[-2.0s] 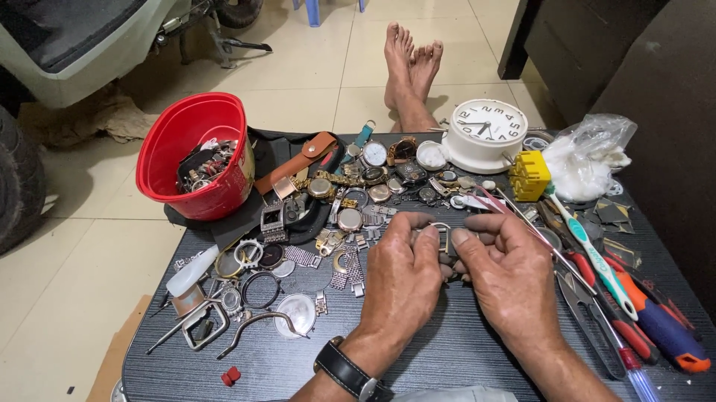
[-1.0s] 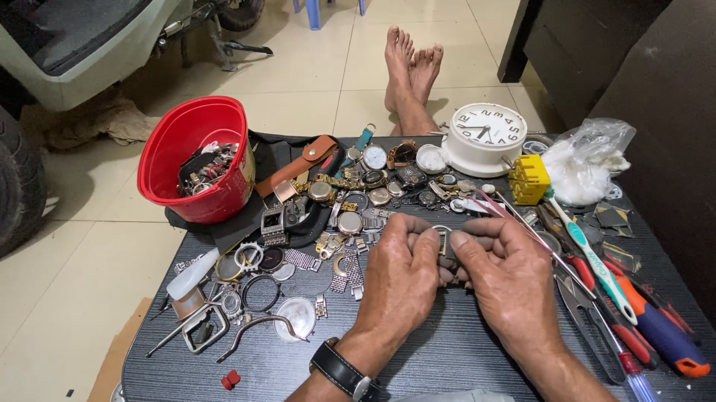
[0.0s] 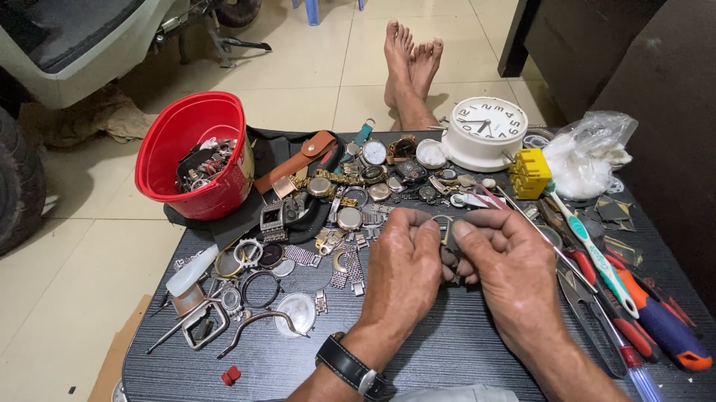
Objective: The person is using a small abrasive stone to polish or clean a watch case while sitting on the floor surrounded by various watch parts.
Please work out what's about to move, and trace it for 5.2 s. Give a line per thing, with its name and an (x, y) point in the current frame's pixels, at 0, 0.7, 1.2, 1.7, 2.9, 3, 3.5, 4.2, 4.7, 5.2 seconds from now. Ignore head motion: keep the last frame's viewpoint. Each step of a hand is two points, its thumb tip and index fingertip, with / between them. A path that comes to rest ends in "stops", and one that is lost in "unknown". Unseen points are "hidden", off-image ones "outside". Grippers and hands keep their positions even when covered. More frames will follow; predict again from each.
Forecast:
right hand: (459, 236)/(463, 223) (463, 233)/(466, 219) (456, 245)/(468, 215) (461, 250)/(472, 220) (456, 252)/(473, 214) (460, 243)/(472, 216) (461, 239)/(460, 223) (456, 252)/(469, 215) stops

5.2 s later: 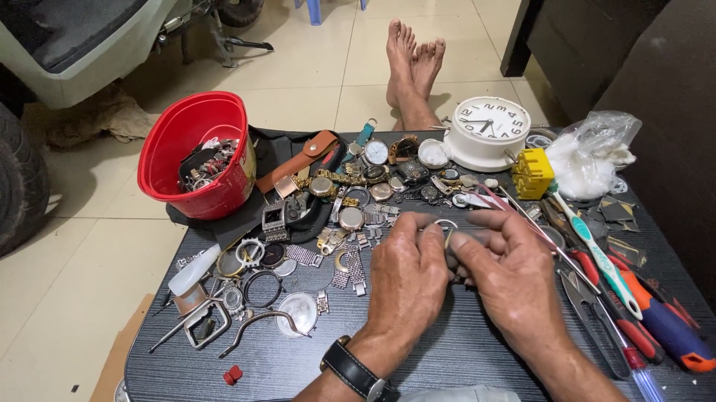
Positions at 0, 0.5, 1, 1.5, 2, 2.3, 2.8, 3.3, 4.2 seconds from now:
left hand: (435, 233)/(437, 226) (441, 235)/(444, 236) (440, 236)/(448, 235) (436, 235)/(440, 234) (445, 239)/(449, 241) (437, 235)/(437, 234) (441, 236)/(432, 210) (442, 235)/(442, 238) (438, 235)/(442, 229)
right hand: (458, 248)/(467, 219) (461, 236)/(473, 217) (465, 236)/(461, 223) (462, 247)/(470, 218) (468, 233)/(477, 220) (460, 246)/(472, 216) (467, 235)/(480, 217) (468, 235)/(477, 221) (462, 234)/(469, 221)

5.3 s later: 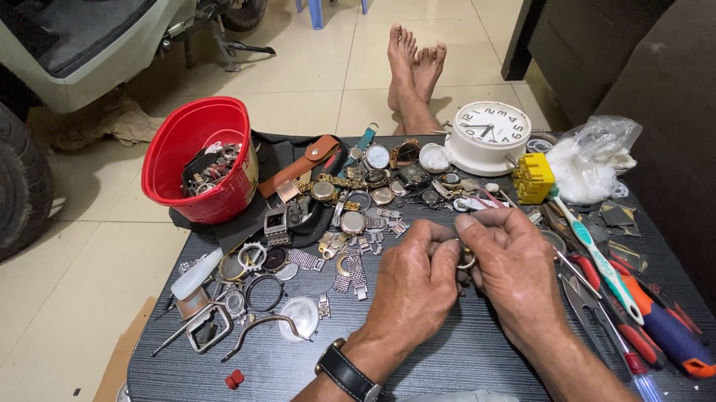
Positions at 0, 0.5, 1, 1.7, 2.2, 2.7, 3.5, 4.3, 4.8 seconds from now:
round silver watch case: (462, 254) (455, 245) (452, 241) (454, 245) (455, 246) (461, 249) (453, 240) stops
left hand: (453, 248)/(454, 252) (445, 240)/(447, 238) (441, 239)/(440, 222) (444, 240)/(442, 224) (446, 244)/(451, 233) (452, 242)/(450, 249) (445, 238)/(447, 236) stops
right hand: (464, 227)/(467, 225) (467, 236)/(468, 219) (467, 238)/(476, 220) (467, 241)/(479, 219) (470, 232)/(480, 221) (475, 229)/(484, 219) (468, 240)/(472, 211) (468, 238)/(468, 223) (471, 239)/(474, 216)

